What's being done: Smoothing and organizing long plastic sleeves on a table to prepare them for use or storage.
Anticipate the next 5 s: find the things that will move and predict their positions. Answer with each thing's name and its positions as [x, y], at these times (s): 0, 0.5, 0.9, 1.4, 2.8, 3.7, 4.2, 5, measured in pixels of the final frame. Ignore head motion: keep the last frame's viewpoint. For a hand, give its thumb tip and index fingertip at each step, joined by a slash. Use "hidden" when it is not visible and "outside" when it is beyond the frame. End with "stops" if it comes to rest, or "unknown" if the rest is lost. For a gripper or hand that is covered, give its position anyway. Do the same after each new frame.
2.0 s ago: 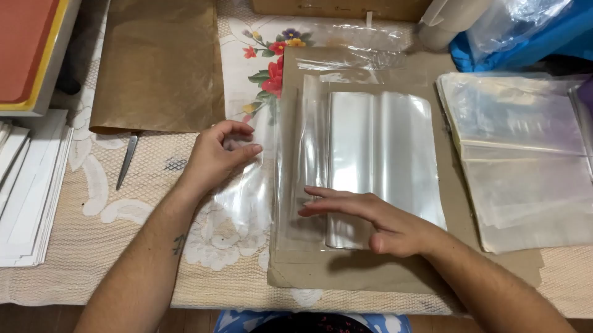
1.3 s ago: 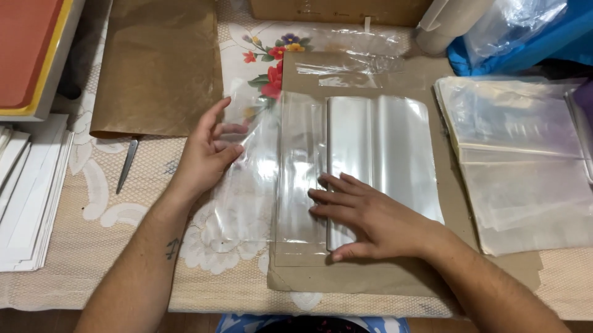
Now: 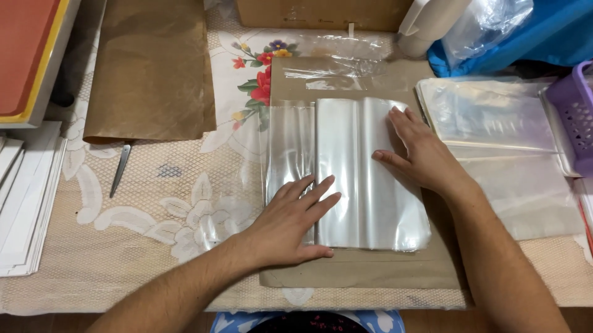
clear plastic sleeve: [369, 174] [368, 173] [350, 170] [312, 172] [297, 174] [299, 174] [258, 171] [266, 176]
left hand: [332, 256]/[339, 196] [332, 257]/[338, 198] [315, 184]/[316, 157] [280, 156]/[270, 127] [322, 140]/[296, 105] [328, 127]/[300, 100] [228, 131]/[207, 84] [371, 209]/[362, 148]
right hand: [372, 156]/[390, 114] [382, 148]/[399, 105] [418, 170]/[378, 111] [380, 213]/[333, 171] [345, 188]/[339, 149] [345, 188]/[340, 149] [341, 195]/[341, 151] [378, 150]/[369, 145]

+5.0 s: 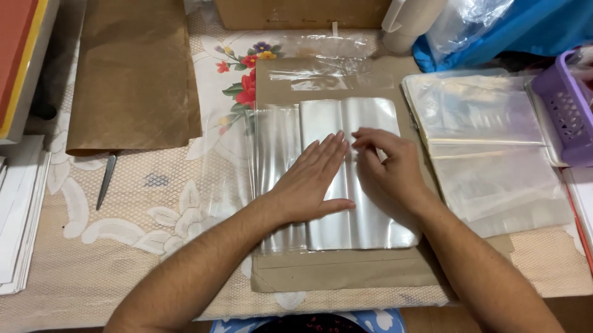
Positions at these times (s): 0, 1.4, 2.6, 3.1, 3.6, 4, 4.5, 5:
clear plastic sleeve: [357, 174] [358, 170] [338, 170] [249, 178] stops
clear plastic sleeve: hidden hidden hidden [358, 171] [357, 173] [324, 169] [319, 166] [301, 172]
left hand: [358, 209]/[346, 147] [358, 185]/[348, 147] [326, 143]/[324, 141] [208, 118]/[208, 116] [225, 124]/[195, 99] [329, 142]/[327, 132] [334, 162]/[326, 154] [316, 140]/[313, 141]
right hand: [363, 149]/[354, 144] [381, 156]/[389, 94] [358, 150]/[369, 116] [375, 136]/[381, 116] [386, 122]/[375, 118] [339, 176]/[328, 149] [342, 168]/[347, 124] [341, 170]/[356, 118]

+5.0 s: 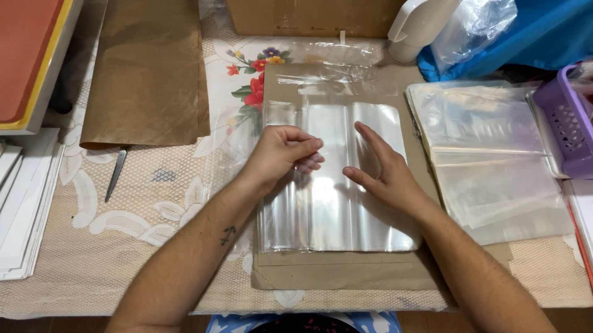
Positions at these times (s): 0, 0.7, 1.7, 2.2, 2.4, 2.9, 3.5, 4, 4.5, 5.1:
clear plastic sleeve: [306, 174] [252, 181] [257, 180] hidden hidden hidden hidden hidden hidden hidden
clear plastic sleeve: [361, 178] [361, 178] [353, 177] [292, 177] [256, 178] [256, 181] [256, 181] [256, 181] hidden hidden
clear plastic sleeve: hidden hidden hidden [361, 179] [361, 179] [361, 179] [361, 179] [349, 178] [259, 179] [256, 180]
left hand: [322, 143]/[320, 144] [228, 152]/[210, 118] [354, 165]/[355, 153] [305, 130]/[306, 133] [251, 133]/[248, 142] [247, 134]/[234, 131] [360, 206]/[363, 162] [348, 161]/[352, 153] [265, 142]/[262, 150] [297, 179]/[300, 158]
right hand: [345, 174]/[361, 123] [356, 153]/[382, 115] [402, 152]/[371, 118] [377, 153]/[371, 121] [373, 146]/[375, 118] [371, 141]/[389, 116] [366, 144]/[388, 115] [398, 162]/[368, 117] [374, 144]/[379, 113] [372, 142]/[390, 108]

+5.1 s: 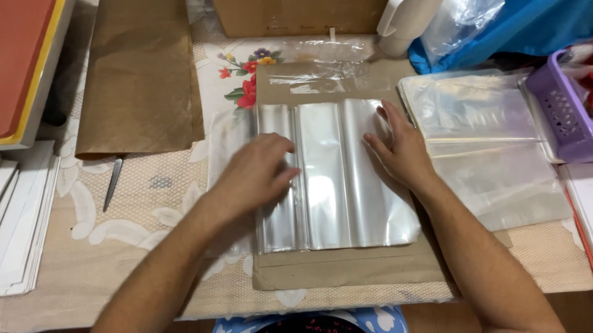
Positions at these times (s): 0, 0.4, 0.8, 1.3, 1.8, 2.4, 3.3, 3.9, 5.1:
clear plastic sleeve: [356, 174] [356, 174] [354, 173] [324, 174] [250, 179] [251, 180] [251, 180] hidden hidden
clear plastic sleeve: hidden hidden hidden hidden [356, 172] [356, 172] [338, 173] [266, 174] [254, 179]
left hand: [293, 177]/[294, 156] [356, 198]/[358, 153] [355, 190]/[355, 154] [328, 141]/[313, 117] [231, 147]/[212, 119] [365, 188]/[361, 141] [347, 143]/[336, 124] [281, 139]/[269, 119] [343, 150]/[342, 133]
right hand: [366, 136]/[382, 101] [362, 136]/[383, 105] [375, 137]/[379, 101] [389, 154]/[353, 116] [368, 137]/[372, 107] [362, 135]/[382, 107] [396, 147]/[360, 113] [365, 137]/[383, 103] [403, 140]/[368, 108]

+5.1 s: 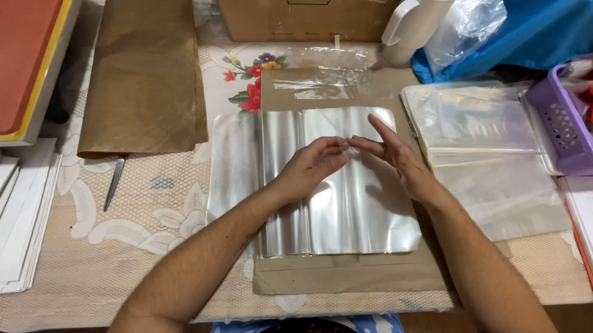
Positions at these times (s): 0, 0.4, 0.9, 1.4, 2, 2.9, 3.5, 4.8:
clear plastic sleeve: [350, 180] [320, 181] [252, 182] [254, 183] [254, 183] [254, 183] hidden hidden
clear plastic sleeve: hidden hidden [358, 179] [358, 179] [358, 179] [337, 178] [252, 182] [254, 184]
clear plastic sleeve: hidden hidden hidden hidden hidden hidden [359, 180] [333, 182]
left hand: [346, 158]/[345, 141] [317, 145]/[308, 130] [234, 148]/[221, 128] [271, 152]/[265, 121] [362, 207]/[364, 160] [331, 149]/[332, 144] [212, 150]/[195, 144] [298, 137]/[299, 131]
right hand: [407, 150]/[372, 116] [371, 183]/[341, 131] [363, 152]/[368, 112] [372, 143]/[397, 107] [373, 145]/[395, 111] [356, 160]/[351, 141] [378, 134]/[381, 115] [333, 149]/[318, 139]

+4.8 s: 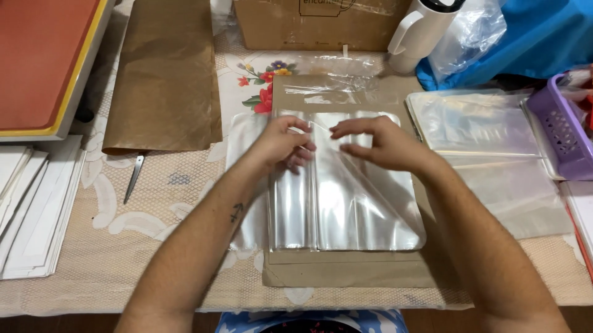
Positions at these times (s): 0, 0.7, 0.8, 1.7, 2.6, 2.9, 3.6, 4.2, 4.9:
clear plastic sleeve: [343, 180] [268, 181] [268, 181] [268, 181] hidden hidden hidden hidden hidden
clear plastic sleeve: hidden [367, 182] [366, 181] [337, 181] [267, 181] [267, 181] [267, 181] hidden hidden
clear plastic sleeve: hidden hidden hidden hidden [367, 181] [366, 181] [350, 182] [267, 182] [270, 185]
left hand: [310, 139]/[311, 133] [320, 144]/[320, 112] [352, 168]/[352, 134] [316, 139]/[322, 134] [344, 198]/[350, 156] [358, 147]/[346, 131] [338, 143]/[337, 127] [217, 118]/[220, 108] [338, 100]/[343, 129]
right hand: [344, 148]/[330, 139] [385, 122]/[383, 111] [388, 119]/[385, 109] [346, 150]/[330, 141] [393, 123]/[394, 114] [392, 113]/[395, 112] [355, 161]/[345, 154] [389, 133]/[389, 114] [354, 121]/[359, 124]

